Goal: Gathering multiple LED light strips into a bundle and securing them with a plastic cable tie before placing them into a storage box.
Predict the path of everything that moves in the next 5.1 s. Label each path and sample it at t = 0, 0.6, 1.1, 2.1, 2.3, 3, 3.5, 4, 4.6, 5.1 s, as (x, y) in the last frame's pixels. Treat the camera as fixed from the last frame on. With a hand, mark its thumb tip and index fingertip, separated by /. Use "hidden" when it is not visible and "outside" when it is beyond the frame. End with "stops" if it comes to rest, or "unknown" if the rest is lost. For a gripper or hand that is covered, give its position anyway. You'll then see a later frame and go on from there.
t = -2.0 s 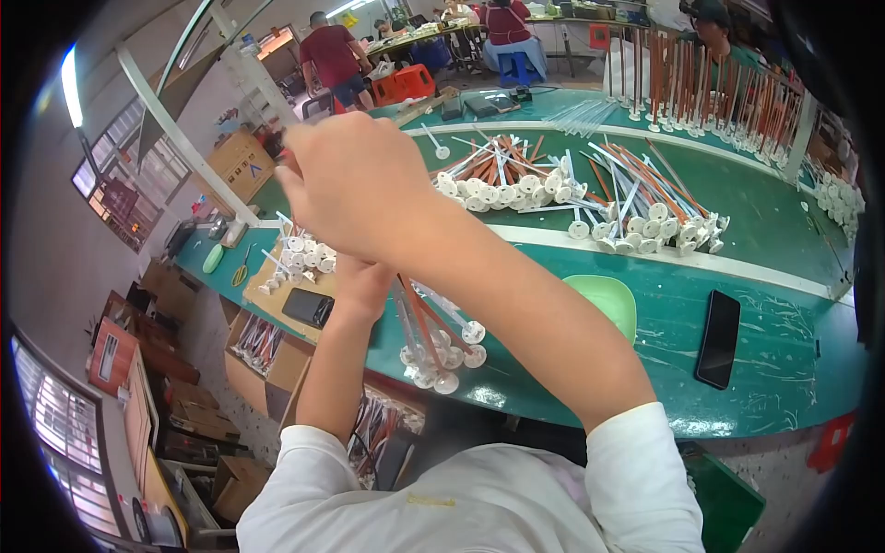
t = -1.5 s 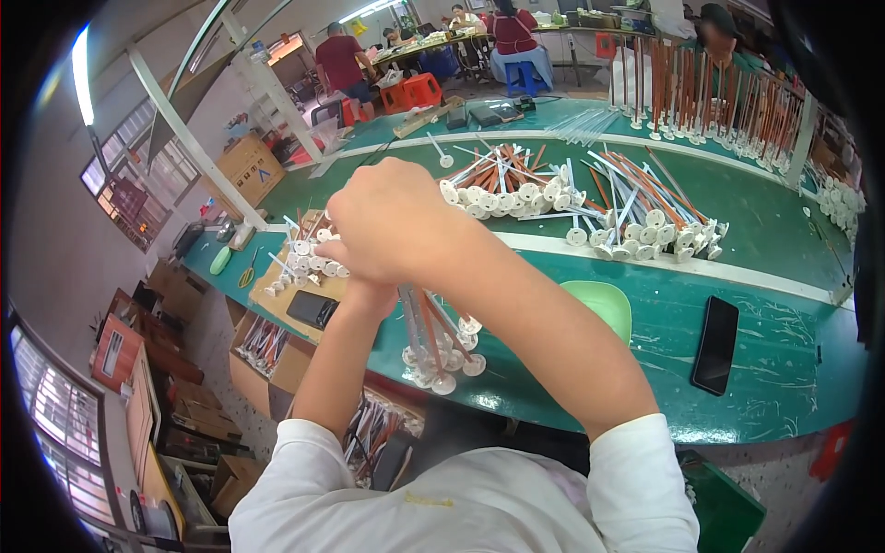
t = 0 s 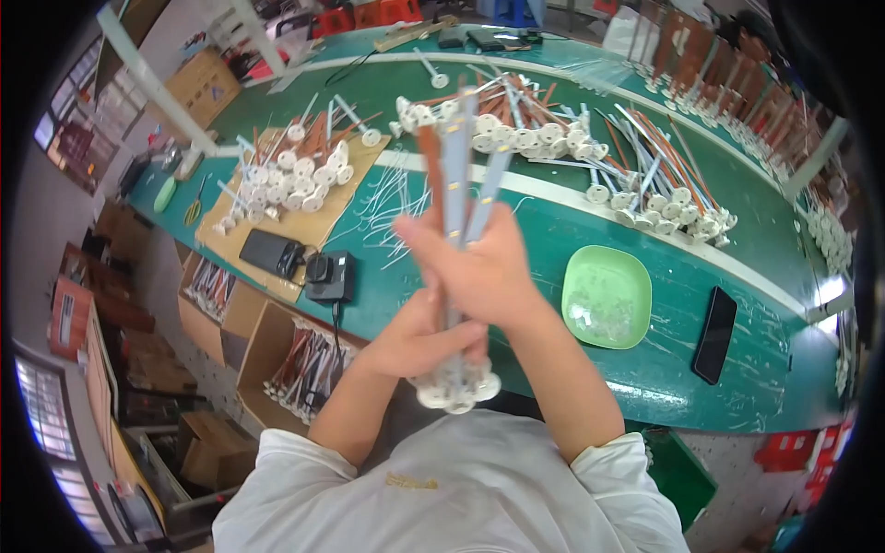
bundle of orange and white LED strips: (455, 263) (439, 283) (414, 288) (468, 312) (469, 310) (470, 351) (466, 344) (474, 347) (487, 351) (482, 355)
white cable tie: hidden hidden (515, 211) (455, 338) (479, 336) (471, 389) (485, 375) (481, 397) (478, 397) (486, 401)
left hand: (483, 340)/(493, 289) (464, 306)/(476, 329) (415, 304)/(438, 334) (456, 338)/(514, 322) (461, 330)/(508, 331) (478, 390)/(495, 382) (465, 361)/(485, 366) (478, 371)/(488, 387) (477, 366)/(485, 391) (475, 379)/(484, 397)
right hand: (403, 229)/(425, 248) (451, 188)/(438, 216) (509, 226)/(520, 224) (511, 355)/(504, 346) (530, 360)/(521, 346) (500, 407)/(493, 392) (493, 388)/(502, 390) (511, 398)/(528, 391) (503, 402)/(504, 400) (490, 393)/(485, 403)

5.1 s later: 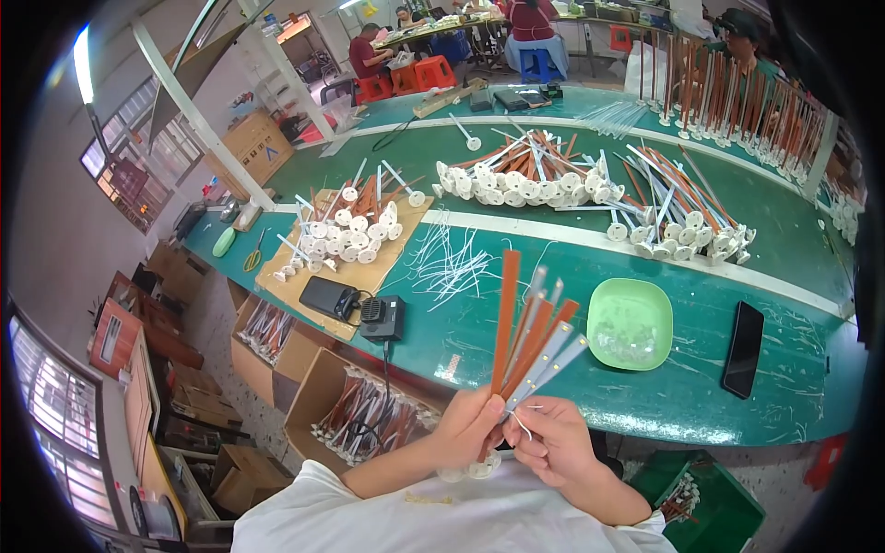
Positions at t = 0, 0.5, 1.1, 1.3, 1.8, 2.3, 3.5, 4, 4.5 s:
bundle of orange and white LED strips: (512, 376) (505, 366) (506, 364) (504, 363) (524, 377) (522, 389) (233, 404) (308, 432) (355, 442)
white cable tie: (516, 418) (506, 398) (514, 397) (509, 400) (517, 404) (525, 420) hidden hidden hidden
left hand: (504, 395)/(515, 415) (502, 378)/(515, 400) (503, 382)/(519, 375) (499, 379)/(517, 371) (516, 395)/(532, 389) (518, 403)/(535, 403) (261, 392)/(270, 375) (309, 417)/(318, 421) (341, 437)/(348, 437)
right hand: (520, 411)/(515, 421) (533, 406)/(527, 395) (536, 387)/(542, 379) (536, 394)/(543, 382) (527, 418)/(531, 418) (546, 414)/(542, 412) (344, 384)/(338, 374) (390, 308)/(384, 291) (413, 276)/(422, 252)

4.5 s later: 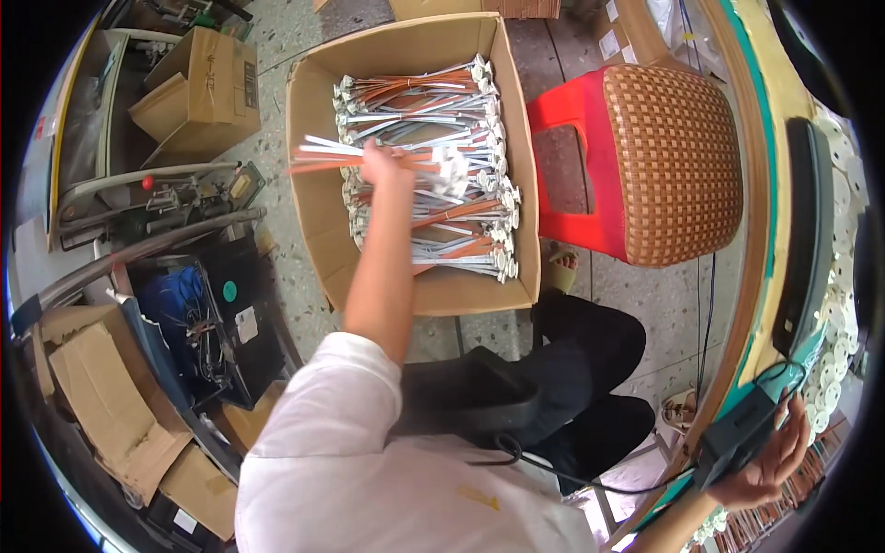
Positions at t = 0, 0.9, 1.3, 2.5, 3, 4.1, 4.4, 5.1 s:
bundle of orange and white LED strips: (384, 162) (449, 189) (435, 173) hidden hidden hidden hidden hidden
second bundle of orange and white LED strips: hidden hidden hidden hidden hidden hidden outside (717, 520)
left hand: (373, 137)/(384, 146) (439, 172)/(456, 175) (434, 167)/(442, 168) (747, 430)/(782, 394) (747, 430)/(782, 402) unknown
right hand: (782, 498)/(810, 413) (776, 503)/(810, 407) (779, 470)/(796, 385) unknown

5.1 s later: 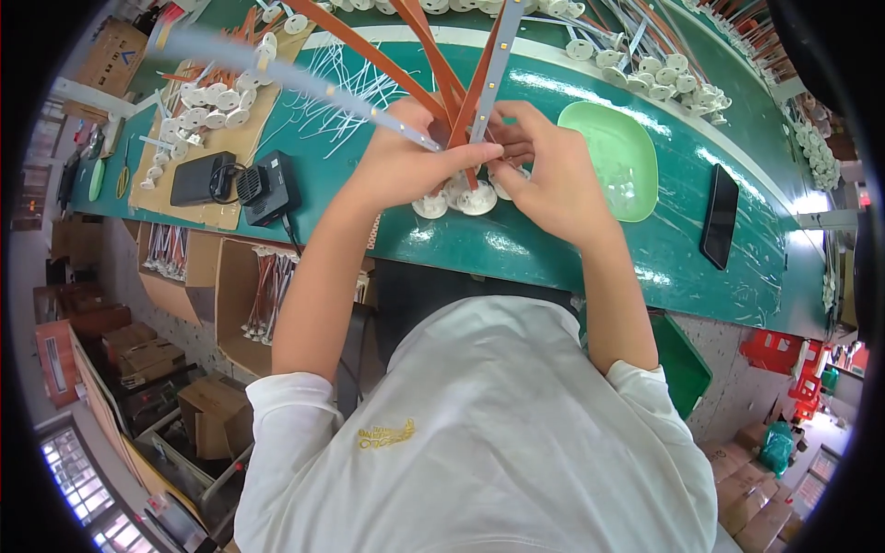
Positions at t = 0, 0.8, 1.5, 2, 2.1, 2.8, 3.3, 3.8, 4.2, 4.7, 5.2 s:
second bundle of orange and white LED strips: (460, 131) (451, 123) (493, 129) (506, 128) (512, 132) (573, 139) (569, 135) (567, 140) (567, 142) stops
small bunch of orange LED strips: hidden hidden hidden hidden hidden hidden (246, 52) (213, 37) (186, 33) (179, 27) (171, 50)
left hand: (497, 150)/(494, 124) (485, 149)/(474, 140) (473, 154)/(471, 141) (476, 126)/(470, 104) (494, 146)/(484, 110) (249, 44)/(237, 47) (261, 52)/(251, 51) (229, 29)/(229, 32) (198, 23)/(202, 25) (192, 15)/(197, 17) (178, 35)/(186, 33)
right hand: (503, 166)/(499, 114) (551, 117)/(563, 114) (503, 125)/(511, 113) (474, 151)/(499, 99) (452, 158)/(485, 90) (553, 114)/(541, 130) (545, 117)/(542, 140) (549, 116)/(543, 138) (553, 115)/(546, 138) stops

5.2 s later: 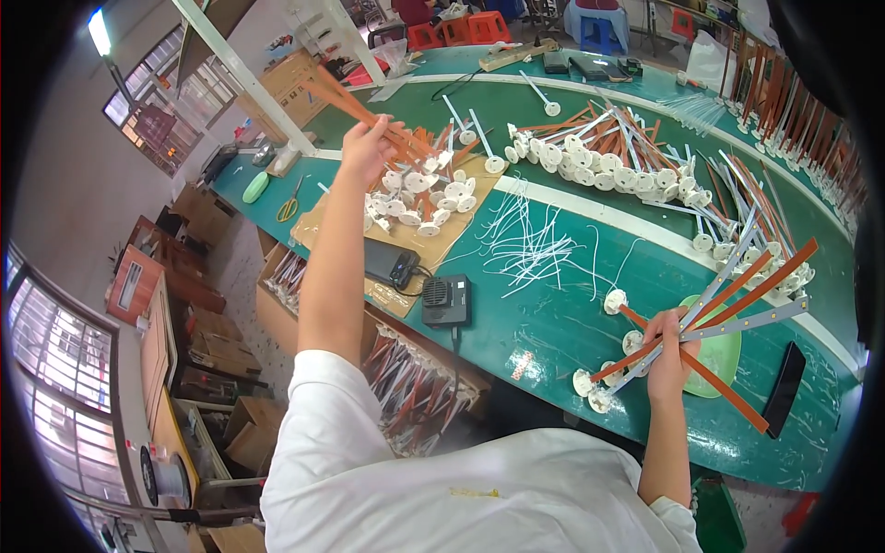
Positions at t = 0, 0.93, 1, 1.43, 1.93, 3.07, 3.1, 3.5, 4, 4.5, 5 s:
second bundle of orange and white LED strips: (678, 335) (678, 336) (677, 335) (685, 340) (699, 349) (626, 333) (624, 329) (650, 331) (677, 326) (673, 316) (623, 285)
small bunch of orange LED strips: (379, 130) (383, 133) (385, 131) (390, 105) (531, 250) (581, 287) (578, 282) (631, 309) hidden hidden hidden
left hand: (389, 120)/(394, 121) (405, 132)/(398, 136) (401, 128)/(395, 134) (409, 101)/(401, 107) (551, 268)/(552, 254) (606, 307)/(606, 287) (604, 302)/(603, 283) (611, 304)/(617, 303) (431, 191)/(435, 179) (445, 223)/(434, 207) (549, 356)/(565, 297)
right hand: (677, 310)/(669, 322) (676, 312)/(668, 322) (675, 312)/(668, 323) (680, 314)/(672, 329) (713, 329)/(682, 327) (591, 328)/(604, 305) (591, 327)/(603, 304) (614, 311)/(625, 299) (651, 305)/(659, 305) (645, 300)/(648, 295) (596, 281)/(607, 275)

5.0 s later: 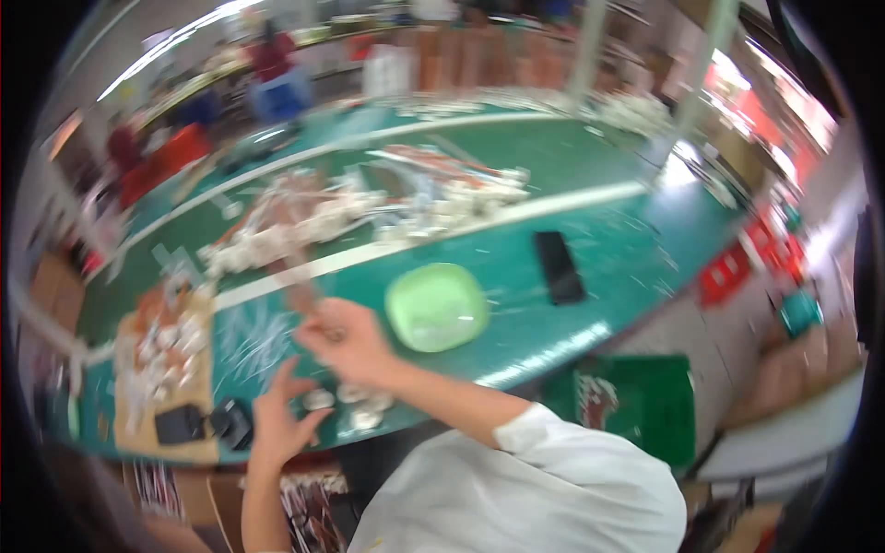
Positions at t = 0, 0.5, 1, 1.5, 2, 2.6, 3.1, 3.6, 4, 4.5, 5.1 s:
second bundle of orange and white LED strips: (325, 325) (315, 346) (305, 324) (295, 330) (307, 336) (276, 338) (342, 315) (373, 308) (366, 313) (371, 333) (261, 389)
left hand: (328, 414)/(298, 364) (336, 397)/(319, 361) (344, 365)/(314, 310) (303, 302)/(295, 291) (303, 284)/(294, 270) (245, 244)/(274, 269) (353, 373)/(271, 283) (405, 387)/(399, 373) (385, 361)/(389, 347) (381, 364)/(395, 361) (262, 406)/(296, 405)
right hand: (301, 338)/(309, 327) (308, 348)/(312, 325) (264, 312)/(277, 259) (202, 249)/(210, 135) (190, 359)/(192, 260) (312, 331)/(307, 262) (312, 332)/(310, 317) (345, 304)/(344, 301) (340, 286)/(347, 287) (344, 308)/(344, 302) (315, 281)/(324, 278)

